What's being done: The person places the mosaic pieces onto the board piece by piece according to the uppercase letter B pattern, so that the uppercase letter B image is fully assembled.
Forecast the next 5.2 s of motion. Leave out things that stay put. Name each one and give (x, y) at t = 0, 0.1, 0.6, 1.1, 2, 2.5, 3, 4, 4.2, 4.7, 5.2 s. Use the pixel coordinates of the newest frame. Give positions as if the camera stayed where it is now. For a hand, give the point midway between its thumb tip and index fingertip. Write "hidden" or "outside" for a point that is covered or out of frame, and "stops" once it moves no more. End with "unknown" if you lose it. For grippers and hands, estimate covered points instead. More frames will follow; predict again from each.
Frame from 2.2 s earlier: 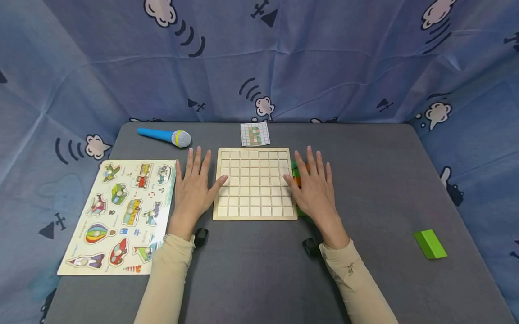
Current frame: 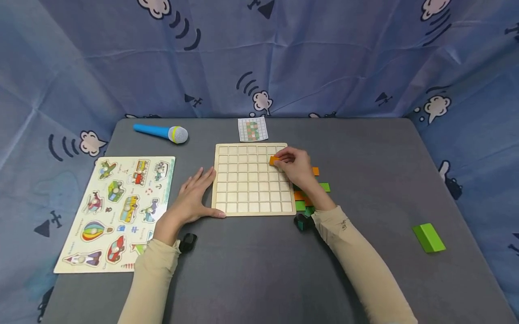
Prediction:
orange square tile: (274, 161) (266, 162) (246, 157) stops
light green square tile: (296, 169) (296, 169) (296, 169) (296, 169) (296, 169) (296, 169) (296, 169) (297, 169) (296, 167) (283, 163) (264, 159)
right hand: (284, 160) (276, 160) (257, 156) (252, 156) (281, 156) (294, 164) (305, 167) (305, 169) (305, 165) (294, 161) (275, 158)

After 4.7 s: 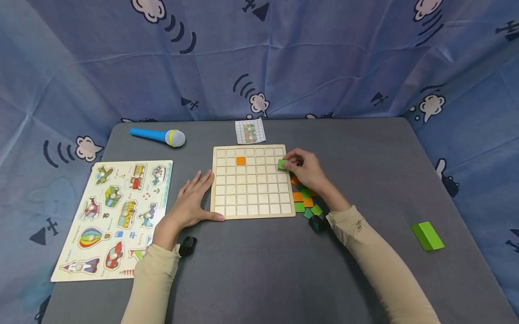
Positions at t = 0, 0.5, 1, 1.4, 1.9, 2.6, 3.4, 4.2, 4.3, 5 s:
light green square tile: (281, 165) (262, 161) (253, 161) stops
dark green quarter-circle tile: (292, 162) (292, 162) (292, 162) (292, 162) (292, 162) (292, 162) (293, 162) (269, 159) (268, 158) (259, 160)
right hand: (292, 162) (273, 159) (264, 158) (260, 158) (264, 160) (296, 162) (300, 162) (278, 157) (276, 157) (269, 160)

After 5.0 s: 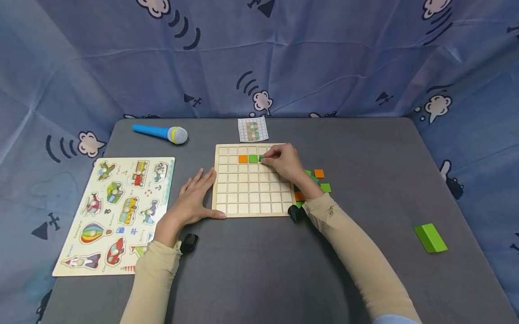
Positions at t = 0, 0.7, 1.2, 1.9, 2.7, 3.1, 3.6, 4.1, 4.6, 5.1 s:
orange square tile: (299, 180) (299, 180) (299, 180) (299, 180) (299, 180) (296, 170) (278, 168) (268, 168) (265, 168) (263, 167)
right hand: (271, 159) (272, 159) (283, 161) (304, 178) (307, 182) (304, 171) (287, 170) (276, 169) stops

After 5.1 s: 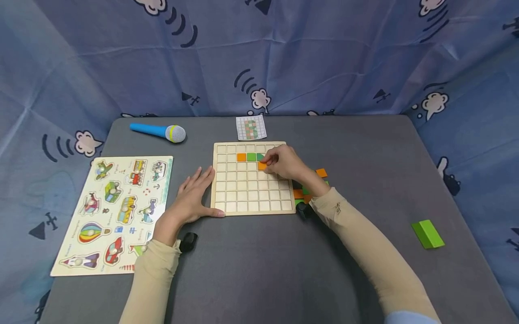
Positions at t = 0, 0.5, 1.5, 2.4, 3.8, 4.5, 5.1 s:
dark green quarter-circle tile: hidden hidden (307, 180) (309, 179) (264, 173) stops
right hand: (271, 168) (272, 168) (311, 180) (314, 180) (272, 171) stops

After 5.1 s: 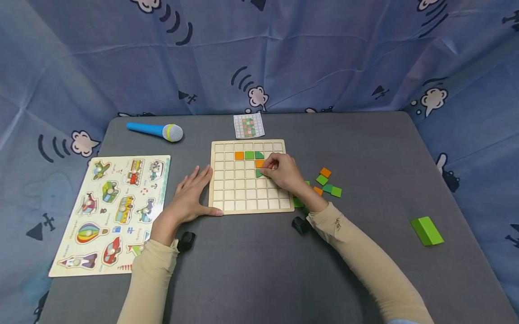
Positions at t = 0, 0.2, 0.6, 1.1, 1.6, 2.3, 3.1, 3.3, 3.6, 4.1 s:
orange square tile: (325, 172) (325, 172) (325, 172) (325, 172) (325, 172) (324, 174) (316, 171) (313, 172) (304, 169) (267, 164)
right hand: (270, 169) (270, 168) (278, 169) (297, 170) (315, 175) (323, 179) (320, 173) (318, 172) (307, 171) (278, 163)

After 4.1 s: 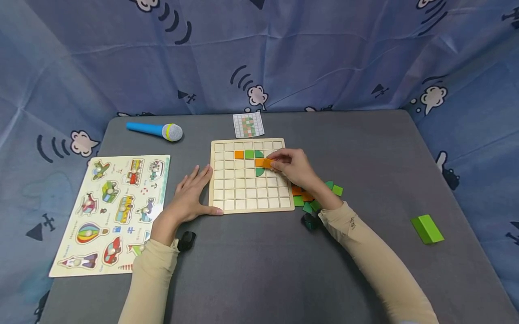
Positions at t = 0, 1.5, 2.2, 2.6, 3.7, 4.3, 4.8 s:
orange square tile: (267, 163) (239, 172) stops
light green square tile: (303, 182) (303, 182) (303, 182) (303, 182) (303, 182) (305, 183) (299, 173)
right hand: (278, 162) (249, 170) (250, 171) (255, 175) (308, 183) (310, 186) (303, 174)

